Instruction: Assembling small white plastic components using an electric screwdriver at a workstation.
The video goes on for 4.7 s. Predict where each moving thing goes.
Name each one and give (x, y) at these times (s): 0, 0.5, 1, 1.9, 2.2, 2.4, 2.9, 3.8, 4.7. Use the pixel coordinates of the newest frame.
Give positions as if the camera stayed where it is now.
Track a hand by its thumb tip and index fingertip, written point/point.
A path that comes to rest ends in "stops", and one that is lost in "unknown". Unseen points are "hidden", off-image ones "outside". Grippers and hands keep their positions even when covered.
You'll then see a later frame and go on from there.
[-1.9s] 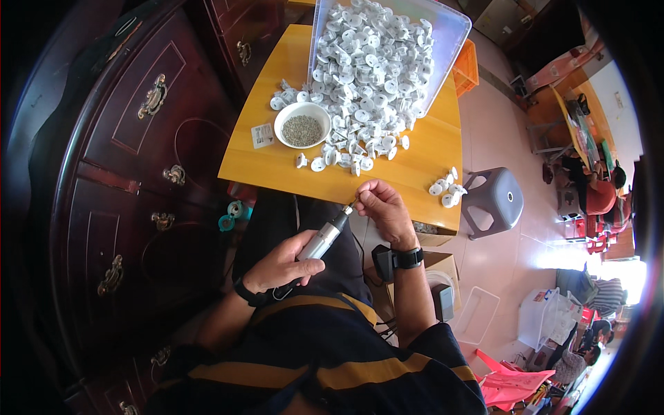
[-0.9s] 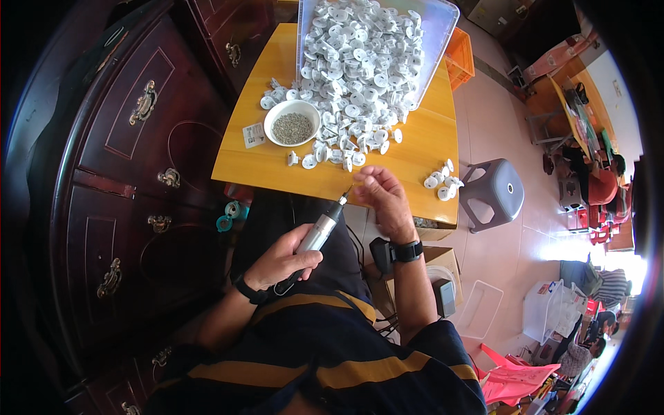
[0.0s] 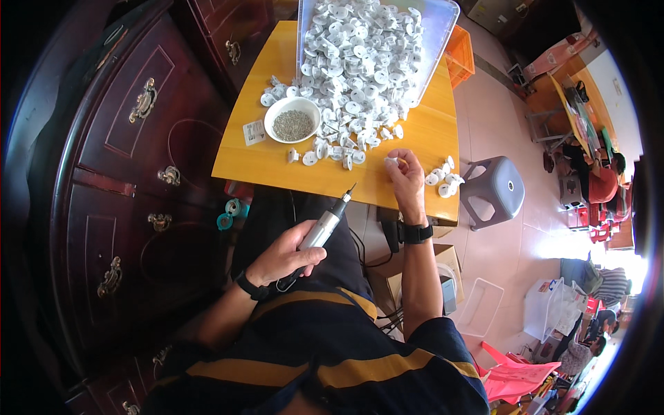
silver electric screwdriver: (321, 230) (327, 223) (332, 221) (333, 220) (333, 219) (334, 219) (325, 226) (313, 224) hidden
white plastic component: (392, 163) (374, 172) (372, 173) (372, 178) (372, 178) (372, 178) (407, 177) (420, 180) (420, 180)
left hand: (325, 253)/(329, 236) (335, 243)/(338, 226) (341, 237)/(343, 222) (337, 233)/(341, 228) (337, 230)/(338, 230) (337, 228)/(339, 228) (328, 237)/(332, 234) (313, 243)/(321, 229) (303, 227)/(310, 223)
right hand: (387, 161)/(390, 156) (371, 175)/(371, 163) (369, 176)/(369, 166) (367, 180)/(368, 172) (366, 181)/(367, 173) (365, 181)/(367, 173) (402, 176)/(404, 169) outside (267, 265)/(260, 278)

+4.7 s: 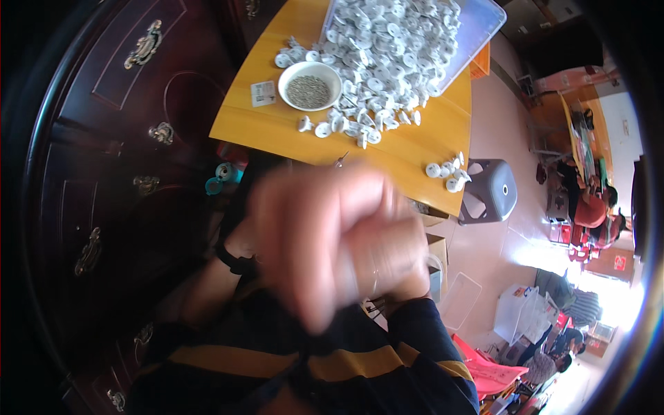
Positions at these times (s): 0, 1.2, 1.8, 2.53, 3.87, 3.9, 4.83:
silver electric screwdriver: hidden (279, 195) (280, 196) (295, 202) (300, 202) (300, 202) (320, 204)
white plastic component: (416, 117) (416, 117) (416, 117) (416, 117) (407, 115) (406, 116) (380, 157)
left hand: (304, 204)/(309, 199) (278, 217)/(284, 208) (283, 215)/(288, 207) (298, 226)/(303, 206) (303, 229)/(309, 207) (302, 228)/(309, 207) (325, 226)/(327, 210)
right hand: (315, 260)/(302, 274) (300, 93)/(301, 94) (300, 87)/(300, 84) (344, 138)/(342, 136) (405, 118)/(406, 106) (404, 118)/(406, 108) (373, 157)/(373, 146)

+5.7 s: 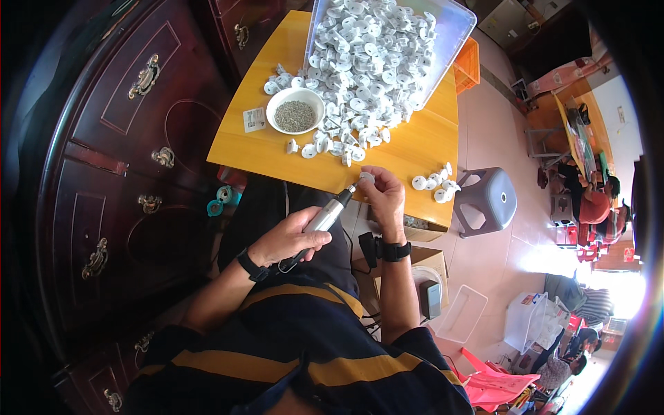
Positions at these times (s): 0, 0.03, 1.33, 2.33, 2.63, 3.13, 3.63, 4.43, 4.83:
silver electric screwdriver: (325, 218) (325, 218) (331, 219) (282, 221) (279, 217) (285, 220) (301, 234) (308, 240) (301, 238)
white plastic component: (366, 178) (366, 178) (374, 178) (409, 177) stops
left hand: (331, 236)/(333, 222) (331, 236)/(333, 222) (332, 231)/(334, 231) (283, 239)/(291, 228) (281, 237)/(287, 228) (284, 239)/(291, 229) (301, 260)/(306, 244) (308, 265)/(315, 246) (308, 265)/(310, 234)
right hand: (361, 180)/(362, 171) (361, 179)/(362, 171) (372, 179)/(374, 169) (302, 114)/(304, 112) (300, 113)/(302, 112) (313, 109)/(310, 106) (346, 158)/(342, 159) (356, 189)/(356, 183) (351, 179)/(346, 168)

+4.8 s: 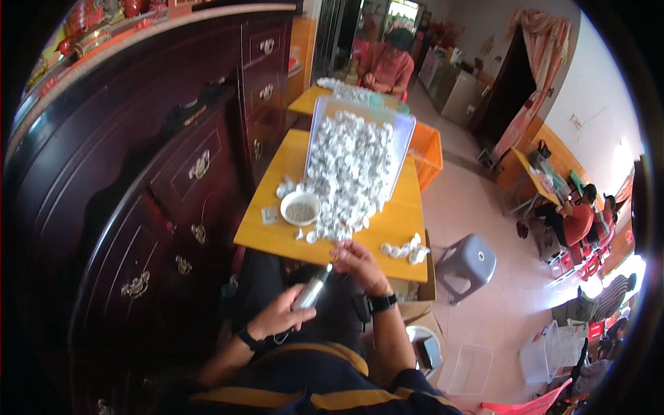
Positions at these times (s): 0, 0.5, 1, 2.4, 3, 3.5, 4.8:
silver electric screwdriver: (308, 294) (303, 287) (305, 285) (324, 282) (325, 282) (324, 283) (317, 285)
white plastic component: (347, 235) (347, 235) (348, 236) (352, 254) (352, 255) (351, 258) hidden
small bunch of white plastic components: (415, 250) (415, 250) (415, 250) (415, 250) (415, 250) (415, 250) (421, 233)
left hand: (315, 312)/(315, 292) (308, 305)/(309, 288) (312, 301)/(311, 284) (331, 295)/(329, 285) (331, 295)/(329, 285) (328, 294)/(329, 289) (318, 295)/(322, 291)
right hand: (342, 250)/(339, 245) (349, 242)/(355, 232) (345, 241)/(352, 238) (351, 255)/(348, 248) (350, 256)/(347, 249) (348, 259)/(346, 252) (415, 240)/(416, 234)

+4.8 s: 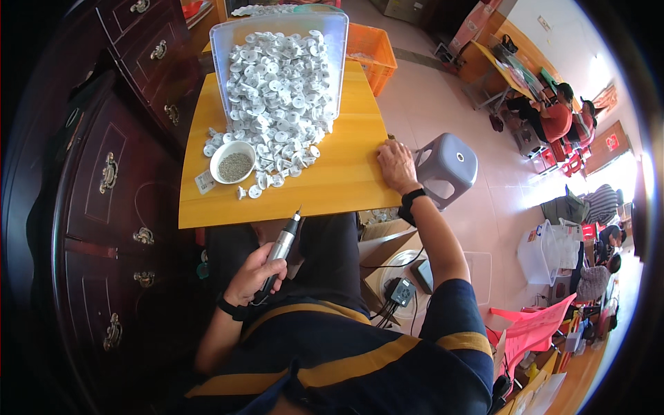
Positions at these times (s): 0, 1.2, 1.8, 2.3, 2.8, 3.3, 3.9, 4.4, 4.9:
silver electric screwdriver: (280, 248) (253, 263) (252, 263) (252, 265) (268, 255) (279, 249) (291, 240) (266, 252) (271, 239)
left hand: (284, 261)/(289, 251) (259, 283)/(263, 261) (257, 285)/(261, 266) (260, 288)/(262, 259) (276, 276)/(277, 249) (285, 269)/(288, 247) (296, 260)/(300, 244) (261, 269)/(278, 252) (276, 259)/(281, 238)
right hand: (381, 157)/(381, 149) (247, 160)/(249, 159) (249, 162)/(250, 158) (270, 162)/(271, 165) (292, 200)/(291, 197) (306, 197)/(306, 195) (322, 191)/(324, 190) (294, 196)/(293, 192) (335, 160)/(337, 152)

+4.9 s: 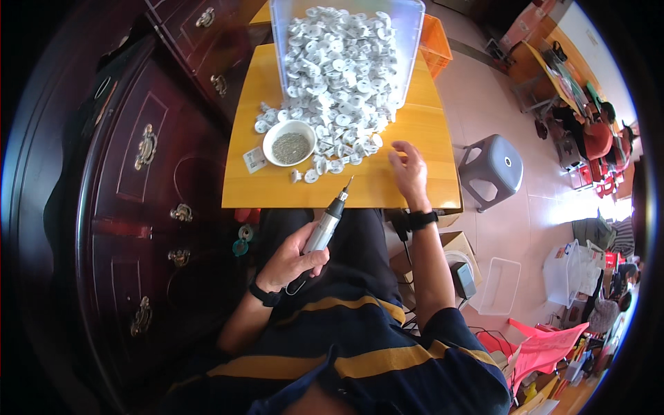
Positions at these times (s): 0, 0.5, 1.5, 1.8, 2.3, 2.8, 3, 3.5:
silver electric screwdriver: (323, 232) (324, 227) (334, 225) (339, 223) (346, 221) (352, 217) stops
white plastic component: hidden (365, 138) (383, 154) (389, 161) (386, 170) (384, 175) stops
left hand: (327, 255)/(331, 231) (326, 251)/(327, 227) (336, 248)/(336, 224) (345, 245)/(349, 222) (354, 236)/(354, 221) (360, 231)/(359, 218) unknown
right hand: (391, 152)/(392, 144) (361, 144)/(363, 139) (381, 150)/(377, 147) (392, 156)/(390, 153) (381, 172)/(380, 163) (378, 177)/(378, 167) stops

